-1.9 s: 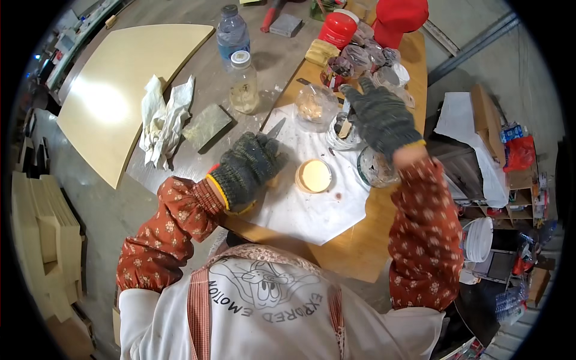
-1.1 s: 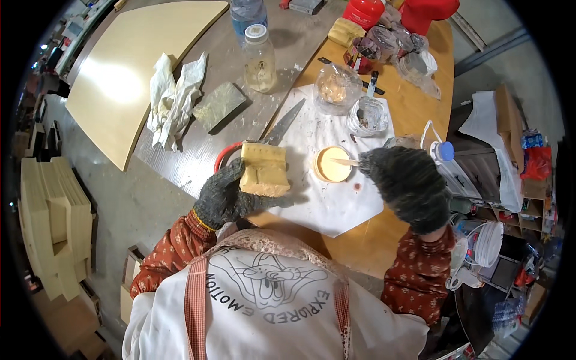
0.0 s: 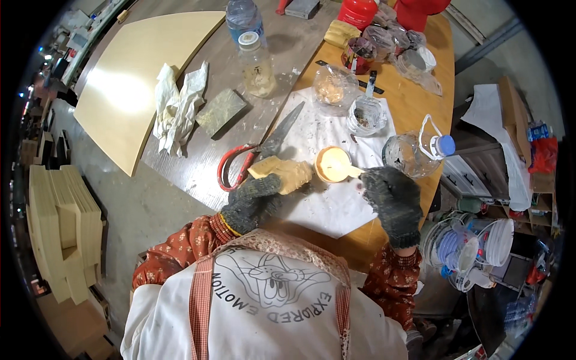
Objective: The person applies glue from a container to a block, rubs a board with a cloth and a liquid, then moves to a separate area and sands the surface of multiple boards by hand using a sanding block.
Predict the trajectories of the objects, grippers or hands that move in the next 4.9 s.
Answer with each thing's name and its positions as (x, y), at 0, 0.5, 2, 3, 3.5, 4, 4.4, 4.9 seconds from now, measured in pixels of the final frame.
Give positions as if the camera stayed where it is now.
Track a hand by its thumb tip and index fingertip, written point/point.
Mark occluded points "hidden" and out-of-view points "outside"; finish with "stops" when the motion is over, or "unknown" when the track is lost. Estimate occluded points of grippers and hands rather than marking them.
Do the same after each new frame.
yellow block-shaped brush: (281, 174) (285, 184) (263, 168) (271, 174) (259, 153) (248, 156) (267, 166) (268, 166)
flat wooden stir stick: (350, 170) (335, 178) (298, 164) (310, 161) (305, 160) (300, 159) (347, 167) (331, 167)
left hand: (278, 178)/(295, 161) (291, 199)/(306, 177) (263, 196)/(249, 141) (271, 195)/(270, 157) (246, 176)/(258, 128) (237, 170)/(253, 131) (253, 178)/(261, 150) (255, 175)/(263, 148)
right hand: (369, 186)/(367, 177) (361, 187)/(352, 186) (310, 207)/(322, 181) (329, 171)/(325, 164) (344, 155)/(330, 156) (336, 164)/(328, 171) (366, 176)/(368, 168) (354, 168)/(360, 169)

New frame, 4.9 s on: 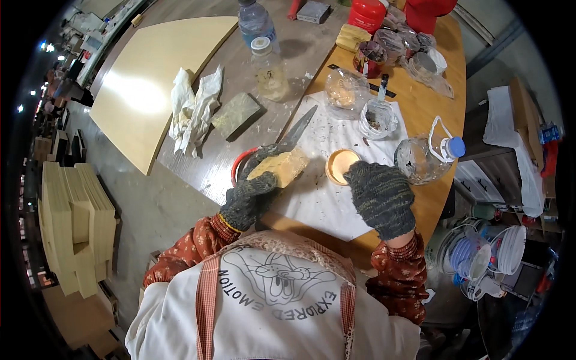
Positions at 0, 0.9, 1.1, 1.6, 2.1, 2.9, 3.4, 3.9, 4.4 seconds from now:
yellow block-shaped brush: (281, 167) (281, 170) (284, 171) (294, 171) (300, 170) (304, 178) (305, 176) (305, 174) (306, 171)
flat wooden stir stick: (343, 170) (347, 166) (355, 162) (347, 177) (353, 170) (329, 198) (354, 170) (352, 176) (356, 169)
left hand: (268, 176)/(277, 151) (270, 177)/(279, 156) (272, 178)/(283, 156) (280, 177)/(296, 158) (299, 185)/(302, 162) (297, 196)/(296, 158) (298, 194)/(303, 163) (295, 186)/(304, 161) (299, 187)/(307, 160)
right hand: (366, 171)/(371, 172) (375, 170)/(376, 163) (376, 181)/(373, 168) (373, 194)/(378, 190) (368, 195)/(370, 187) (354, 223)/(357, 204) (381, 184)/(373, 181) (374, 196)/(372, 187) (372, 194)/(374, 184)

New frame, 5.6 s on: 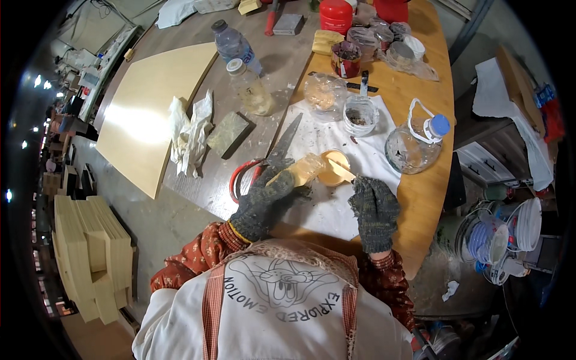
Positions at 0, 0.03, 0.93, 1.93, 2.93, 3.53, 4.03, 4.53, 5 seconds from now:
yellow block-shaped brush: (301, 171) (302, 171) (309, 176) (306, 170) (297, 174) (301, 179) (302, 169) (316, 168) (297, 158)
flat wooden stir stick: (342, 171) (343, 171) (352, 164) (355, 171) (347, 156) (315, 166) (323, 158) (329, 151) (334, 146)
left hand: (299, 192)/(299, 172) (299, 194)/(300, 175) (308, 189)/(301, 158) (325, 198)/(319, 148) (298, 195)/(296, 150) (295, 203)/(287, 154) (289, 195)/(293, 156) (290, 193)/(293, 148) (287, 197)/(289, 151)
right hand: (350, 201)/(358, 183) (351, 200)/(359, 181) (377, 181)/(371, 182) (381, 193)/(376, 188) (370, 182)/(370, 172) (297, 186)/(290, 175) (284, 160)/(280, 154) (344, 170)/(334, 164) (314, 164)/(307, 160)

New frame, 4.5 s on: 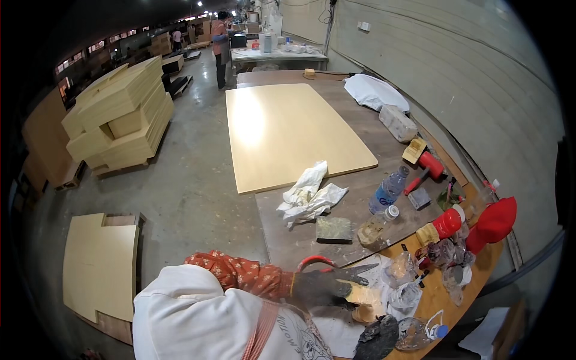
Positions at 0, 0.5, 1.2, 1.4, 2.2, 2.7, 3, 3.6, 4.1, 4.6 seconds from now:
yellow block-shaped brush: (365, 301) (363, 287) (358, 293) (356, 290) (345, 282) (346, 280) (339, 266) (330, 248) (306, 232) (298, 229)
flat wooden stir stick: (385, 300) (386, 299) (378, 302) (389, 299) (366, 291) (379, 283) (347, 289) hidden hidden hidden
left hand: (341, 301)/(362, 279) (339, 302)/(359, 278) (345, 297)/(367, 276) (345, 299)/(365, 274) (335, 288)/(355, 262) (336, 285)/(352, 261) (331, 271)/(341, 253) (320, 252)/(332, 236) (291, 235)/(306, 225) (280, 230)/(296, 220)
right hand: (378, 315)/(373, 307) (368, 299)/(363, 293) (371, 293)/(366, 289) (368, 296)/(364, 293) (381, 305)/(376, 300) (387, 308)/(386, 300) (343, 316)/(356, 303) (410, 308)/(419, 306) (443, 305)/(458, 298) (447, 318)/(450, 311)

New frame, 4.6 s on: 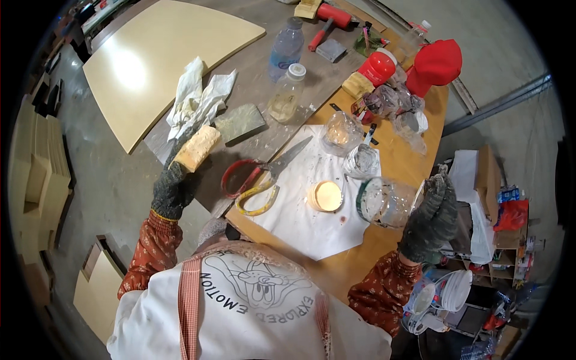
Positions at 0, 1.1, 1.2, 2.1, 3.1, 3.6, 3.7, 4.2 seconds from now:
yellow block-shaped brush: (197, 148) (201, 161) (188, 157) (155, 170) (149, 162) (153, 156) stops
large clear plastic jug with blue cap: (392, 202) (329, 183) stops
left hand: (176, 164)/(193, 138) (185, 184)/(200, 155) (172, 181)/(187, 148) (126, 167)/(128, 146) (145, 104)/(136, 85) stops
right hand: (430, 186)/(430, 176) (201, 200)/(216, 156) (192, 184)/(209, 151) (149, 179)/(169, 159) (146, 170)/(157, 153) (149, 166)/(160, 149) stops

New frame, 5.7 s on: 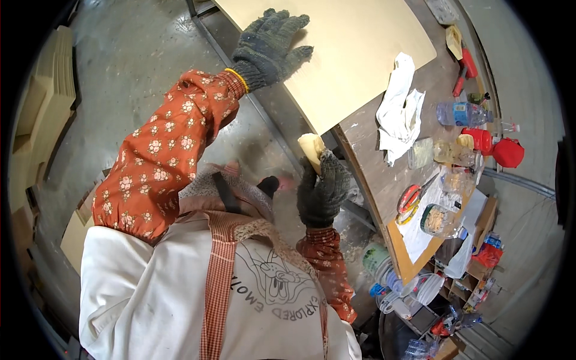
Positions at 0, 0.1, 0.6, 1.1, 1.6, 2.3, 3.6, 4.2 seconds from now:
yellow block-shaped brush: (313, 152) (315, 158) (333, 193) (345, 207) (343, 211) (356, 232) (365, 230) (362, 235)
crumpled white cloth: (399, 110) (399, 110) (399, 110) (399, 110) (399, 110) (405, 119) (314, 138) (305, 146)
left hand: (307, 52)/(306, 19) (306, 50)/(303, 18) (304, 76)/(303, 40) (314, 128)/(314, 83) (320, 139)/(320, 93) (384, 135)/(396, 123) (316, 161)/(326, 131) (292, 168)/(313, 150)
right hand: (307, 164)/(323, 154) (305, 167)/(322, 157) (328, 199)/(342, 192) (332, 212)/(361, 205) (335, 217)/(358, 212) (347, 234)/(367, 234) (354, 231)/(376, 231) (348, 237)/(374, 236)

